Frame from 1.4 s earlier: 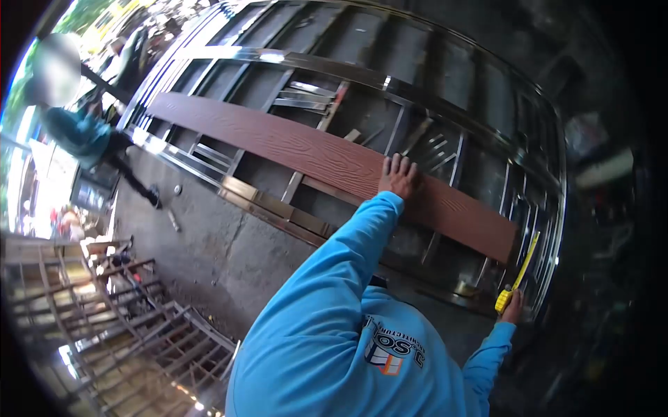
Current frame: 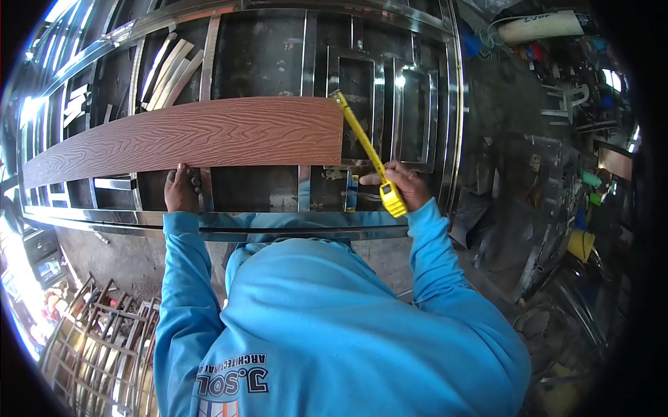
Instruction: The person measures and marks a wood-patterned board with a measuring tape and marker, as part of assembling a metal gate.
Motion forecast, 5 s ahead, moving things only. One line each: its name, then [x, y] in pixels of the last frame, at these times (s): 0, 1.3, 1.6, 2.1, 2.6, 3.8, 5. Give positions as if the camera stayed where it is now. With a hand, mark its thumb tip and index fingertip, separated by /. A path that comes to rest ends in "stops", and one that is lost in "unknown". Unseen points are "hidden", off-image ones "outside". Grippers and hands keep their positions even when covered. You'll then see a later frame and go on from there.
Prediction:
yellow tape measure: [392, 199] [397, 211] [409, 233] [403, 238] [403, 236] [362, 141] [366, 152]
left hand: [181, 163]/[187, 165] [180, 170]/[181, 169] [288, 175]/[285, 151] [330, 170]/[337, 152] [329, 168]/[330, 140] [313, 208]/[308, 205] [316, 209]/[313, 197]
right hand: [388, 169]/[382, 172] [401, 182]/[393, 183] [415, 207]/[408, 207] [411, 213]/[405, 215] [409, 213]/[401, 210] [338, 138]/[338, 133] [341, 133]/[347, 127]

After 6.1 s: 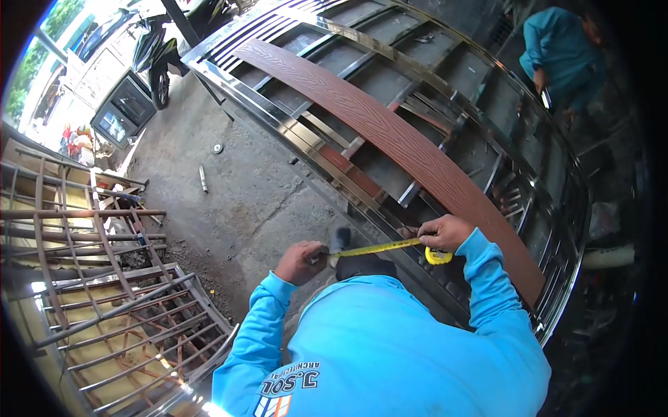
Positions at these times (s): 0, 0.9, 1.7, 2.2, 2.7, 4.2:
reddish-brown wood-patterned board: [402, 141] [402, 141] [402, 141] [402, 141] [276, 43] [390, 168]
yellow tape measure: [437, 254] [285, 57] [267, 56] [266, 57] hidden hidden
left hand: [325, 261]/[327, 254] [226, 73]/[228, 69] [221, 71]/[222, 69] [221, 68]/[221, 66] [242, 44]/[245, 40] [262, 48]/[268, 40]
right hand: [421, 240]/[420, 235] [275, 47]/[278, 47] [254, 43]/[259, 43] [252, 40]/[256, 41] [242, 71]/[245, 70] [236, 64]/[238, 66]

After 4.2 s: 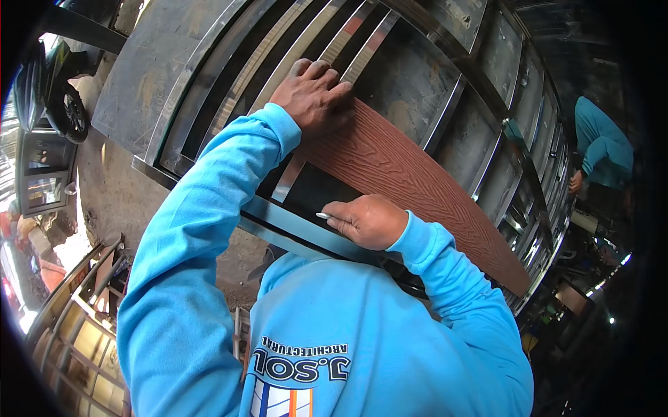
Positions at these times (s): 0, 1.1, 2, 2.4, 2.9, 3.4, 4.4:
small white marker: [325, 216] hidden [404, 228] [397, 217] [446, 260] [454, 251] [476, 295]
left hand: [341, 111]/[351, 83] [341, 109]/[349, 84] [421, 179]/[433, 154] [423, 184]/[438, 161] [423, 186]/[440, 164] [464, 222]/[476, 201] [467, 228]/[480, 209]
right hand: [331, 218]/[326, 208] [307, 179]/[301, 171] [417, 245]/[411, 234] [408, 234]/[402, 224] [453, 270]/[453, 267] [459, 266]/[458, 257] [474, 309]/[478, 298]

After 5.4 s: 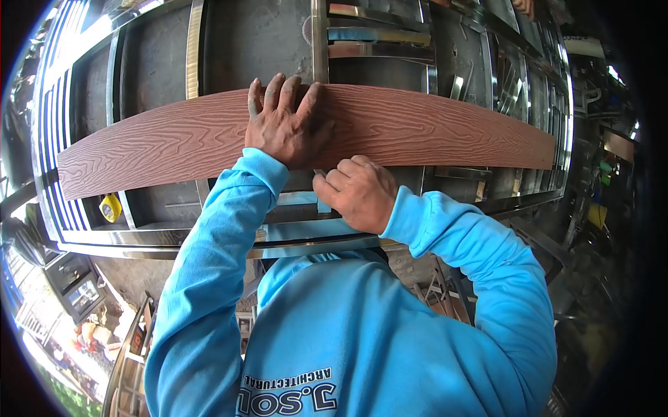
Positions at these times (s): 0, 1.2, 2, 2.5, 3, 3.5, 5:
small white marker: [317, 172] [437, 170] [510, 190] [500, 170] [526, 175] [543, 180] [549, 178]
left hand: [323, 123]/[317, 84] [432, 123]/[424, 87] [428, 122]/[424, 87] [493, 138]/[494, 112] unknown
right hand: [334, 195]/[327, 185] [454, 185]/[445, 177] [519, 201]/[515, 191] [511, 183]/[507, 175] [507, 185]/[506, 178] [546, 182]/[544, 181] [550, 181]/[548, 180]

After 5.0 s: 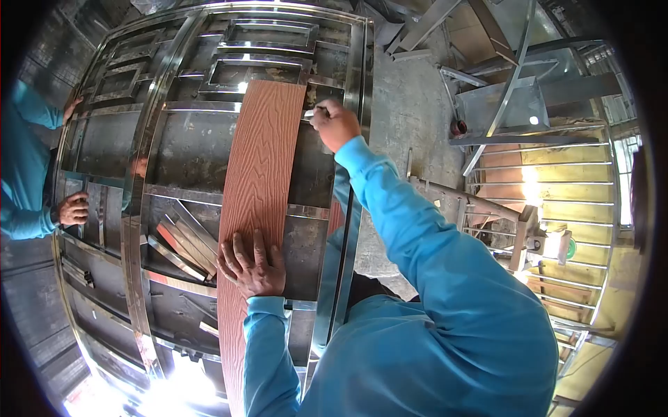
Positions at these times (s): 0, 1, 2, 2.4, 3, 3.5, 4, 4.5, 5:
small white marker: [311, 113] [306, 108] [343, 264] [317, 285] [321, 275] hidden hidden hidden hidden
bunch of short steel tube pieces: [186, 248] [186, 248] [186, 248] [186, 248] [186, 248] [186, 248] [186, 248] [193, 372] [189, 374]
left hand: [270, 249]/[256, 231] [271, 248]/[256, 231] [269, 278]/[251, 265] [267, 402]/[258, 402] outside/[267, 411] [271, 415]/[271, 411] [219, 388]/[202, 388] [193, 364]/[184, 360] [191, 365]/[182, 362]
right hand: [315, 112]/[316, 111] [310, 103]/[312, 102] [348, 252]/[342, 253] [311, 273]/[314, 274] [315, 267]/[315, 269] [341, 131]/[341, 132] [314, 142]/[317, 141] [375, 171]/[379, 170] [366, 188]/[368, 184]

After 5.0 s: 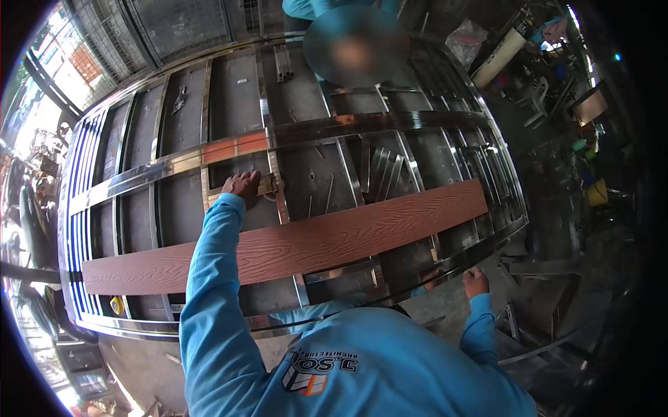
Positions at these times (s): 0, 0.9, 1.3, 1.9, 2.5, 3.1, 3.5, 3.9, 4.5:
bunch of short steel tube pieces: [243, 190] [238, 198] [241, 194] [246, 192] [245, 199] [245, 200] [243, 202] [242, 200] [247, 203]
left hand: [253, 191]/[254, 181] [256, 206]/[249, 181] [261, 198]/[255, 184] [257, 197]/[254, 181] [255, 194]/[253, 185] [253, 196]/[252, 185] [254, 202]/[253, 192] [258, 211]/[255, 196] [254, 202]/[250, 192]
right hand: [465, 271]/[465, 273] [478, 234]/[479, 235] [480, 282]/[482, 283] [483, 271]/[484, 271] [465, 271]/[466, 270] [477, 275]/[479, 277] [477, 281]/[478, 282] [482, 295]/[481, 297] [481, 291]/[483, 293]

